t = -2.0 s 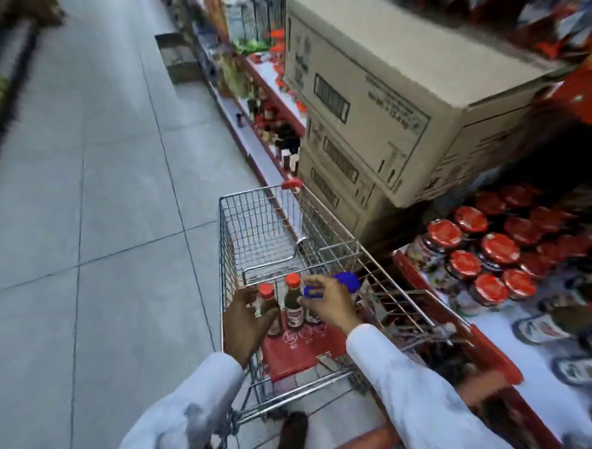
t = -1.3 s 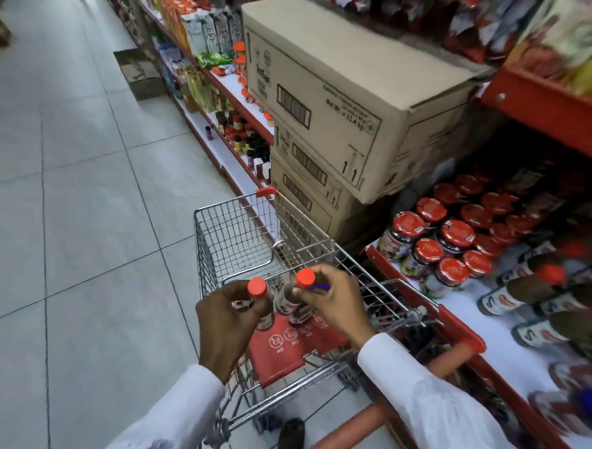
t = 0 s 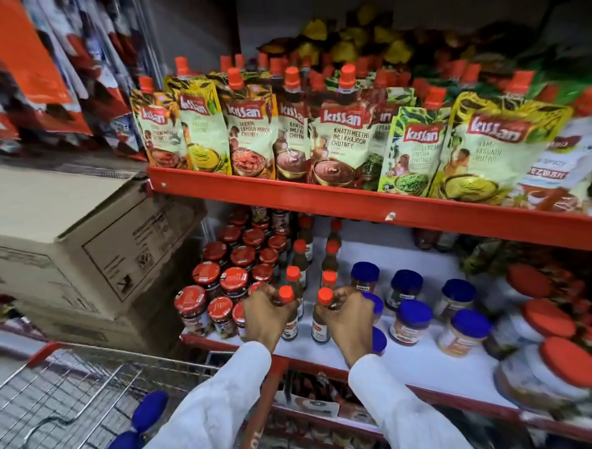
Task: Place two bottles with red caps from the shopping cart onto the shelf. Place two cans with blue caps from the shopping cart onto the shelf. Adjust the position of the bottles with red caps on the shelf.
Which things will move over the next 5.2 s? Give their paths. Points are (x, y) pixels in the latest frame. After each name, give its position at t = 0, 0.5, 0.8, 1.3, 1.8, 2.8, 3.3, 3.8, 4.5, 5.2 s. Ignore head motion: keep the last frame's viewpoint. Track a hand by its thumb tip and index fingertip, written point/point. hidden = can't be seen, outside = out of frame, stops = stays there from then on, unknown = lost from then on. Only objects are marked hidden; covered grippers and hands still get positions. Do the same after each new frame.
blue-lidded jar with green label: (126, 443) (126, 443) (126, 443) (126, 443) outside (89, 417) (334, 346) (418, 347) (414, 351) (423, 350)
blue-lidded jar with orange label: (152, 414) (152, 414) (152, 414) (152, 414) (159, 417) (190, 355) (443, 343) (504, 361) (475, 359) (471, 360)
left hand: (299, 300)/(284, 308) (301, 312)/(277, 295) (242, 342)/(208, 299) outside outside (103, 442)/(74, 409) (367, 389)/(339, 339) (424, 366)/(424, 332) (431, 369)/(420, 344) (352, 317)/(339, 280)
right hand: (318, 303)/(325, 305) (320, 311)/(332, 290) (273, 330)/(276, 284) (157, 424)/(143, 379) (168, 439)/(160, 408) (182, 389)/(186, 342) (443, 374)/(443, 326) (501, 374)/(508, 345) (473, 371)/(484, 346) (400, 316)/(408, 271)

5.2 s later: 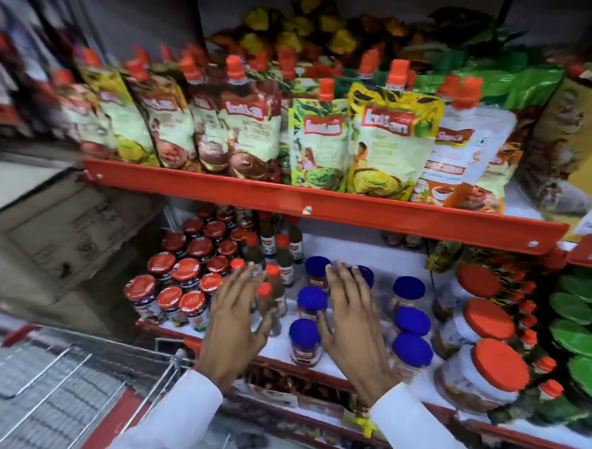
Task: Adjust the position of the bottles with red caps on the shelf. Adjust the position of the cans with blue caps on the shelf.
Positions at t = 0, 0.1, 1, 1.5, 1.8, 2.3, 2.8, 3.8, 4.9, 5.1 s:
small sauce bottle with red cap: (268, 309) (268, 309) (268, 312) (263, 314) (265, 316) (263, 319) stops
blue-lidded jar with green label: (367, 346) (369, 346) (369, 346) (369, 346) (369, 346) (369, 346) (369, 346) (360, 347) (353, 353) (354, 354)
left hand: (273, 310)/(264, 273) (247, 305)/(238, 274) (230, 298)/(231, 279) (230, 300)/(231, 278) (230, 299)/(232, 280) (226, 303)/(229, 282) (227, 303)/(228, 281) (354, 347)/(351, 331) (341, 357)/(347, 338) (340, 356)/(346, 336)
right hand: (323, 311)/(333, 266) (299, 303)/(304, 262) (261, 302)/(259, 289) (254, 306)/(253, 286) (257, 309)/(258, 289) (254, 309)/(255, 290) (250, 314)/(253, 291) (382, 349)/(379, 331) (369, 356)/(370, 339) (370, 357)/(374, 340)

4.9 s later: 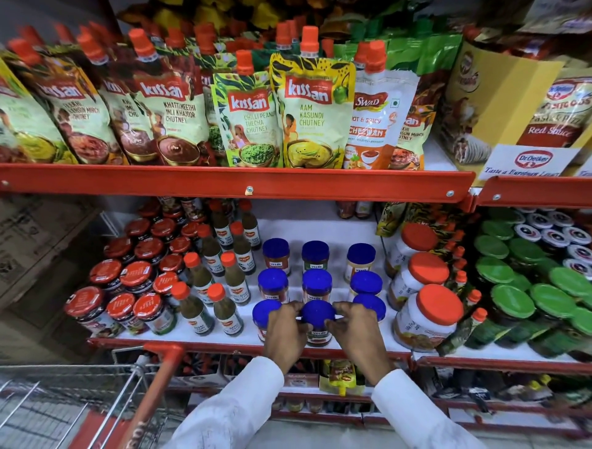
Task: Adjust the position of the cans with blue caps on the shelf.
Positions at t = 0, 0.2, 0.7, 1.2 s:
blue-lidded jar with orange label: (369, 310) (369, 310) (365, 316) (366, 322)
left hand: (305, 328)/(309, 309) (304, 326)/(308, 308) (352, 316)/(360, 292) (361, 330)/(373, 316)
right hand: (329, 321)/(329, 306) (330, 322)/(333, 306) (383, 329)/(393, 299) (393, 326)/(385, 305)

